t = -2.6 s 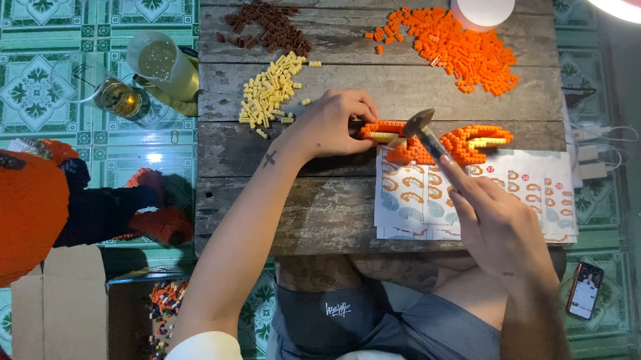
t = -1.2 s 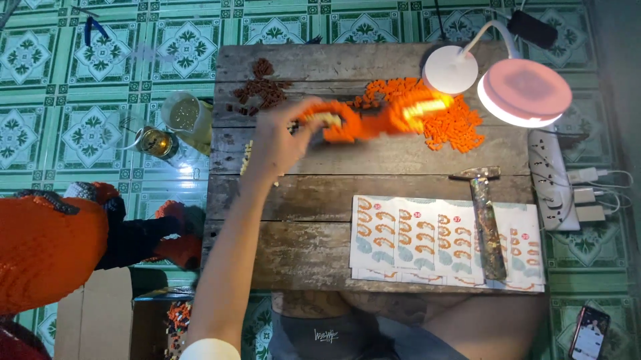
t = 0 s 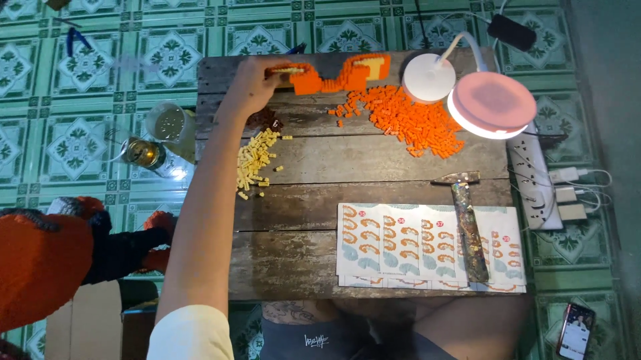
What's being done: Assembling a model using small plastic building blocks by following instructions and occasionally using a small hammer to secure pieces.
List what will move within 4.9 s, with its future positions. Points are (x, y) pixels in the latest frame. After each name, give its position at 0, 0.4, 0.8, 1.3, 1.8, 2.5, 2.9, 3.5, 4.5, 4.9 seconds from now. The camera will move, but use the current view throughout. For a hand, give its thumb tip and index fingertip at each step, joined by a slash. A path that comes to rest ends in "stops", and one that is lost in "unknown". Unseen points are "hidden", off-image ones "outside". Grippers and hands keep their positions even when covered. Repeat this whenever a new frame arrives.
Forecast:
orange and yellow block model of ears: (329, 77) (330, 77) (329, 78) (338, 152) (354, 189) (326, 62) (323, 70) stops
left hand: (284, 77)/(294, 64) (282, 76)/(294, 64) (280, 77)/(292, 63) (271, 144)/(296, 130) (303, 177)/(314, 165) (275, 56)/(278, 39) (279, 73)/(283, 55) (320, 147)/(326, 140) (340, 103)/(346, 93) (351, 114)/(361, 97)

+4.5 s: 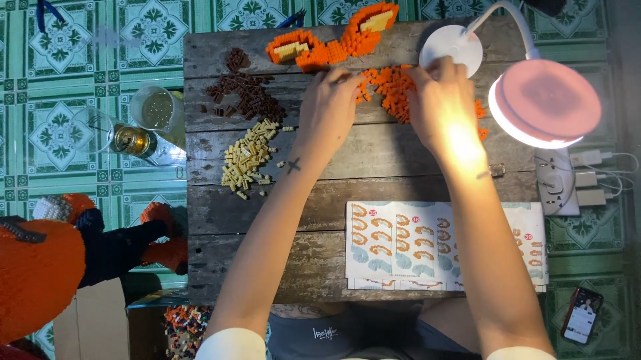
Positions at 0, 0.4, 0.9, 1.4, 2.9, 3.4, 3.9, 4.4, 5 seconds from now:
small cluster of orange blocks: hidden hidden hidden hidden (371, 132) (371, 133) (360, 125) (340, 118) (344, 119)
left hand: (354, 88)/(360, 76) (366, 100)/(378, 80) (370, 121)/(372, 110) (371, 106)/(372, 95) (367, 136)/(368, 126) (366, 136)/(369, 127) (357, 128)/(360, 116) (339, 123)/(341, 109) (342, 123)/(343, 110)
right hand: (416, 93)/(410, 68) (401, 121)/(391, 96) (390, 134)/(392, 122) (414, 105)/(409, 95) (376, 134)/(378, 126) (377, 136)/(378, 129) (374, 128)/(377, 122) (355, 92)/(354, 101) (360, 91)/(359, 92)

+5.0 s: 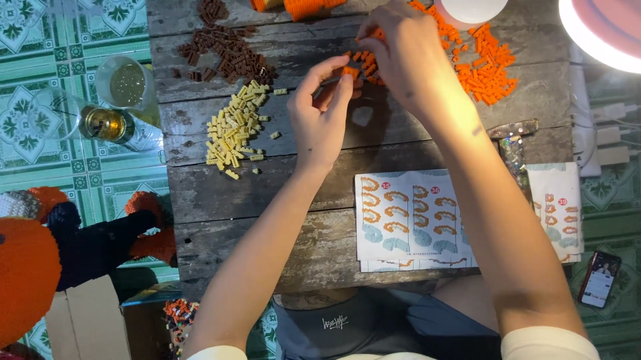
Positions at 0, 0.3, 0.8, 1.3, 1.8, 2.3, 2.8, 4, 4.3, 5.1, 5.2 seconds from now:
small cluster of orange blocks: (350, 73) (364, 76) (374, 79) (377, 84) (376, 82) (373, 82) (348, 69) (378, 107) (371, 119) (371, 135) (371, 134)
left hand: (348, 78)/(348, 61) (364, 83)/(366, 67) (374, 89)/(373, 70) (375, 89)/(374, 71) (376, 89)/(373, 71) (377, 88)/(371, 72) (348, 75)/(347, 55) (390, 108)/(391, 101) (380, 117)/(384, 115) (373, 139)/(378, 127) (373, 140)/(377, 127)
right hand: (366, 38)/(365, 39) (392, 76)/(391, 77) (391, 82)/(391, 73) (388, 87)/(390, 76) (385, 88)/(386, 76) (380, 85)/(385, 74) (388, 76)/(392, 63) (405, 114)/(403, 109) (405, 124)/(405, 119) (398, 133)/(400, 131) (398, 134)/(401, 132)

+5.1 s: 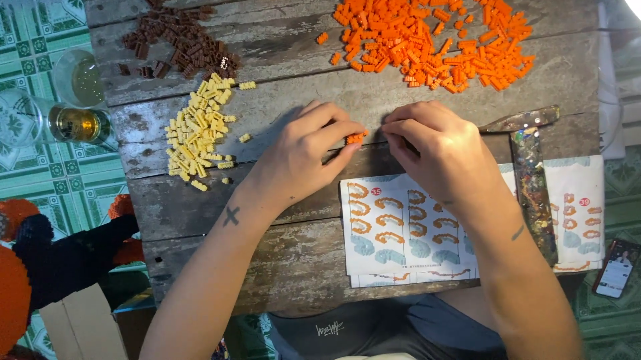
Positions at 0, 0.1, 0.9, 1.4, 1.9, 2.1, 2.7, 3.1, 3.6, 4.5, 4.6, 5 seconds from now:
left hand: (358, 142)/(362, 128) (358, 143)/(362, 128) (358, 144)/(356, 126) (358, 146)/(354, 129) (358, 145)/(354, 130) (358, 142)/(354, 131) (351, 138)/(348, 132) (349, 141)/(340, 141) (354, 142)/(352, 129) stops
right hand: (388, 133)/(390, 131) (388, 134)/(390, 132) (386, 138)/(389, 143) (378, 140)/(383, 141) (372, 142)/(377, 146) (374, 142)/(376, 146) (409, 100)/(406, 91) (372, 71)/(377, 68) (396, 125)/(391, 123) (391, 128)/(386, 122) (393, 129)/(385, 122) (381, 137)/(379, 136)

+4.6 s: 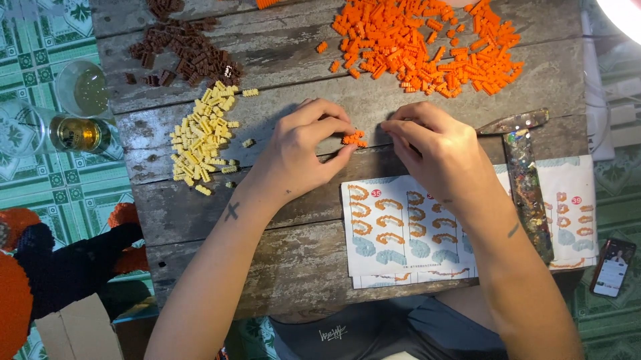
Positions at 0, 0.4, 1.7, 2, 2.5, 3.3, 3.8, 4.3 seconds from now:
right hand: (392, 132)/(384, 126) (380, 140)/(379, 139) (390, 127)/(383, 128) (419, 108)/(408, 104) (404, 116)/(397, 109) (406, 79)/(412, 75) (403, 134)/(406, 139) (405, 136)/(401, 139)

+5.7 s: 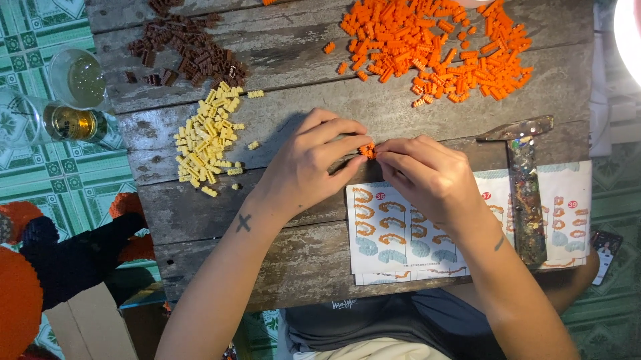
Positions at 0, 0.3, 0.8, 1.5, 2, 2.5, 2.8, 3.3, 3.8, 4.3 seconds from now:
small cluster of orange blocks: (368, 151) (367, 151) (368, 151) (368, 151) (366, 151) (364, 148) (359, 141) stops
left hand: (365, 156)/(370, 141) (365, 155)/(370, 141) (366, 157)/(371, 141) (366, 156)/(371, 141) (363, 156)/(370, 142) (361, 154)/(366, 140) (355, 150)/(367, 144) (357, 156)/(368, 155) (355, 152)/(369, 152) (359, 151)/(367, 149)
right hand: (381, 154)/(381, 159) (383, 157)/(381, 160) (380, 156)/(383, 161) (383, 154)/(384, 158) (387, 163)/(387, 162) (404, 100)/(402, 97) (384, 76)/(395, 70) (425, 144)/(416, 145) (406, 154)/(399, 144) (382, 159)/(378, 158)

